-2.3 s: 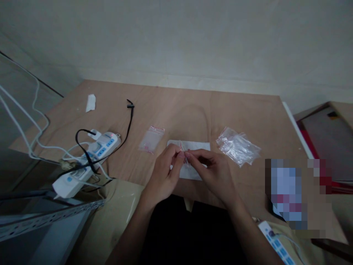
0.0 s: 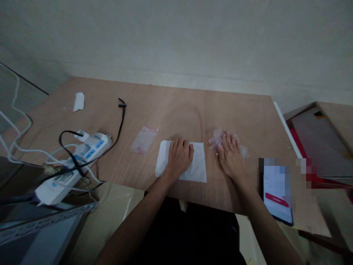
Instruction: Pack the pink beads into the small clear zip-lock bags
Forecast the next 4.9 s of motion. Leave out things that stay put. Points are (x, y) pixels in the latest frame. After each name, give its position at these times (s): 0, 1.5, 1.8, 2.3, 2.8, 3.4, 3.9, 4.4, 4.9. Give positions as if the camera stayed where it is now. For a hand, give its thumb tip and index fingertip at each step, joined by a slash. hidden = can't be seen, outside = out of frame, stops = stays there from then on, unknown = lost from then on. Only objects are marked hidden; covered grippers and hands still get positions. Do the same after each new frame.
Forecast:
small clear zip-lock bag: (144, 140) (147, 139) (160, 144) (191, 159) (199, 167) hidden hidden (193, 157) (220, 140)
left hand: (191, 145)/(191, 149) (147, 139)/(148, 147) (164, 149)/(164, 160) (182, 164)/(178, 177) (189, 166)/(185, 183) (187, 148)/(189, 150) unknown
right hand: (219, 146)/(221, 134) (187, 146)/(180, 144) (162, 150)/(156, 151) (197, 162)/(194, 149) (199, 190)/(196, 156) (187, 158)/(196, 165) unknown

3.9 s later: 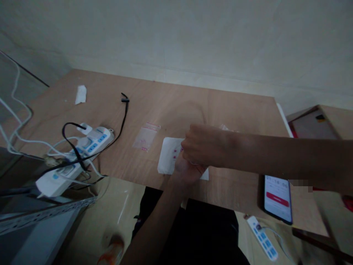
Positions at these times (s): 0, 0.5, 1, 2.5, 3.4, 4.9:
small clear zip-lock bag: hidden (199, 153) (223, 139) hidden hidden hidden
small clear zip-lock bag: (146, 137) (146, 137) (146, 137) (177, 152) (196, 176) (191, 157)

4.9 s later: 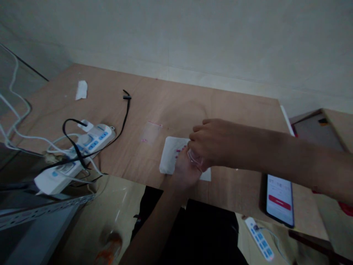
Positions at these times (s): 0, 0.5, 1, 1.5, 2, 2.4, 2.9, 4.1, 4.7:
small clear zip-lock bag: (195, 158) (227, 138) hidden hidden hidden hidden hidden hidden hidden
small clear zip-lock bag: (151, 133) (151, 133) (151, 130) (164, 137) (188, 149) (191, 160) (208, 171) (196, 166) (233, 139)
stack of clear zip-lock bags: (247, 147) (247, 147) (247, 147) (247, 147) (247, 147) (247, 147) (247, 147) hidden (233, 143)
left hand: (195, 144)/(196, 154) (190, 139)/(189, 145) (169, 125)/(165, 131) unknown
right hand: (194, 159)/(201, 150) (226, 145)/(235, 136) (223, 146)/(234, 137) (229, 147)/(246, 134) (191, 153)/(183, 147) (190, 166)/(181, 167) (201, 192)/(204, 152) (194, 157)/(198, 160) (228, 145)/(233, 139)

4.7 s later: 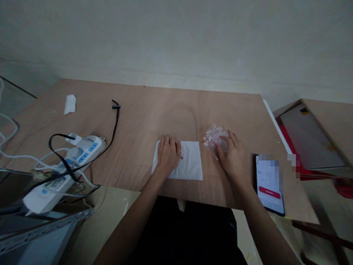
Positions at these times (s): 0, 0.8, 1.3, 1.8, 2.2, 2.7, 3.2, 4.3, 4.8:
stack of clear zip-lock bags: (219, 141) (221, 134) (123, 131) (130, 142) stops
small clear zip-lock bag: hidden hidden (212, 141) (212, 136) (169, 115) (146, 122) (149, 122) stops
small clear zip-lock bag: hidden hidden hidden hidden hidden hidden (139, 162) (154, 194) (152, 197)
left hand: (179, 142)/(178, 147) (159, 147)/(161, 150) (131, 134)/(135, 128) (138, 150)/(132, 134) (128, 146)/(123, 139) (126, 137)/(127, 143) (140, 169)/(144, 171) (168, 193)/(162, 186) (161, 198)/(155, 187)
right hand: (215, 144)/(220, 137) (228, 133)/(227, 135) (135, 153)/(124, 138) (212, 141)/(213, 136) (172, 123)/(169, 122) (152, 131)/(148, 130) (136, 165)/(135, 163) (183, 160)/(179, 159) (181, 154)/(177, 156)

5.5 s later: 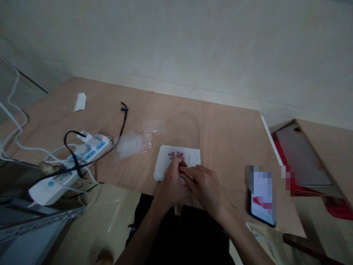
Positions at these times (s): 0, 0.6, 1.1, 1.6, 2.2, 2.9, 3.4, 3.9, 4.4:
small clear zip-lock bag: (181, 177) (158, 183) (180, 179) (198, 179) (197, 181) (197, 191) (220, 159) stops
small clear zip-lock bag: hidden hidden hidden hidden hidden hidden hidden (142, 150) (161, 192)
left hand: (191, 178)/(184, 166) (169, 182)/(159, 175) (191, 193)/(181, 168) (192, 174)/(187, 169) (196, 178)/(191, 172) (195, 187)/(195, 191) (142, 142)/(136, 148) (145, 149)/(141, 156) (158, 183)/(153, 199)
right hand: (182, 174)/(174, 173) (173, 166)/(172, 167) (179, 192)/(178, 195) (208, 176)/(207, 159) (204, 176)/(202, 180) (202, 185)/(194, 188) (224, 148)/(228, 146) (178, 158)/(172, 155) (166, 186)/(170, 184)

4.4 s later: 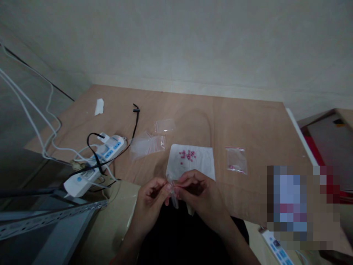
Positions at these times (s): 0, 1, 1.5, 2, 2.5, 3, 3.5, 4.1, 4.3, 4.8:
small clear zip-lock bag: (173, 191) (167, 192) (174, 177) (181, 174) (189, 180) (212, 180) (230, 194) (236, 161) (230, 162) (230, 162)
small clear zip-lock bag: hidden hidden hidden hidden hidden hidden hidden hidden (143, 140) (136, 149)
left hand: (170, 182)/(165, 197) (178, 190)/(170, 188) (186, 180)/(176, 166) (192, 178)/(184, 166) (186, 178)/(184, 175) (200, 176)/(200, 179) (216, 179)/(218, 187) (154, 141)/(148, 144) (152, 145)/(150, 148) (144, 150)/(141, 150)
right hand: (177, 186)/(182, 184) (195, 156)/(191, 152) (197, 153)/(192, 155) (183, 176)/(178, 176) (195, 179)/(194, 179) (209, 180)/(208, 175) (225, 185)/(216, 188) (245, 148)/(244, 146) (241, 153)/(240, 148) (191, 159)/(185, 154)

